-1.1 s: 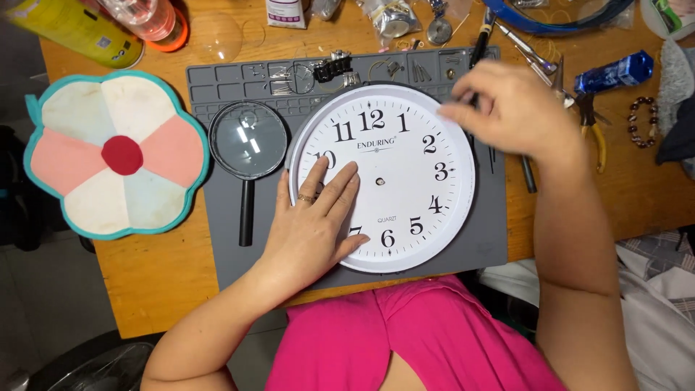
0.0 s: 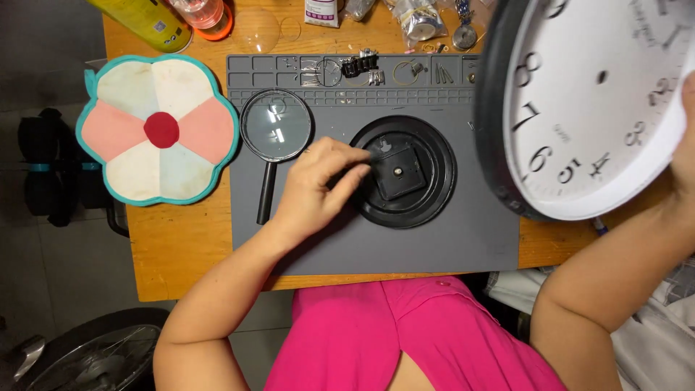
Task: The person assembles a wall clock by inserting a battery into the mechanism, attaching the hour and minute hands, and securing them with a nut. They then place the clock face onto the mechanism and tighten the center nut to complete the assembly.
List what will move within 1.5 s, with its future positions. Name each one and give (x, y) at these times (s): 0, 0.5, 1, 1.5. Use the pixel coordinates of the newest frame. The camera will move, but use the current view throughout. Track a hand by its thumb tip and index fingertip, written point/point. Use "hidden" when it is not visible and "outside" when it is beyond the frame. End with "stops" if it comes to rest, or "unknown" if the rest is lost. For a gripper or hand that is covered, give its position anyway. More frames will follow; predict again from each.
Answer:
white clock face with black rim: (601, 78) (652, 106) outside outside
left hand: (372, 170)/(374, 155) (359, 162)/(337, 146) (393, 158)/(363, 150) (399, 169)/(368, 153)

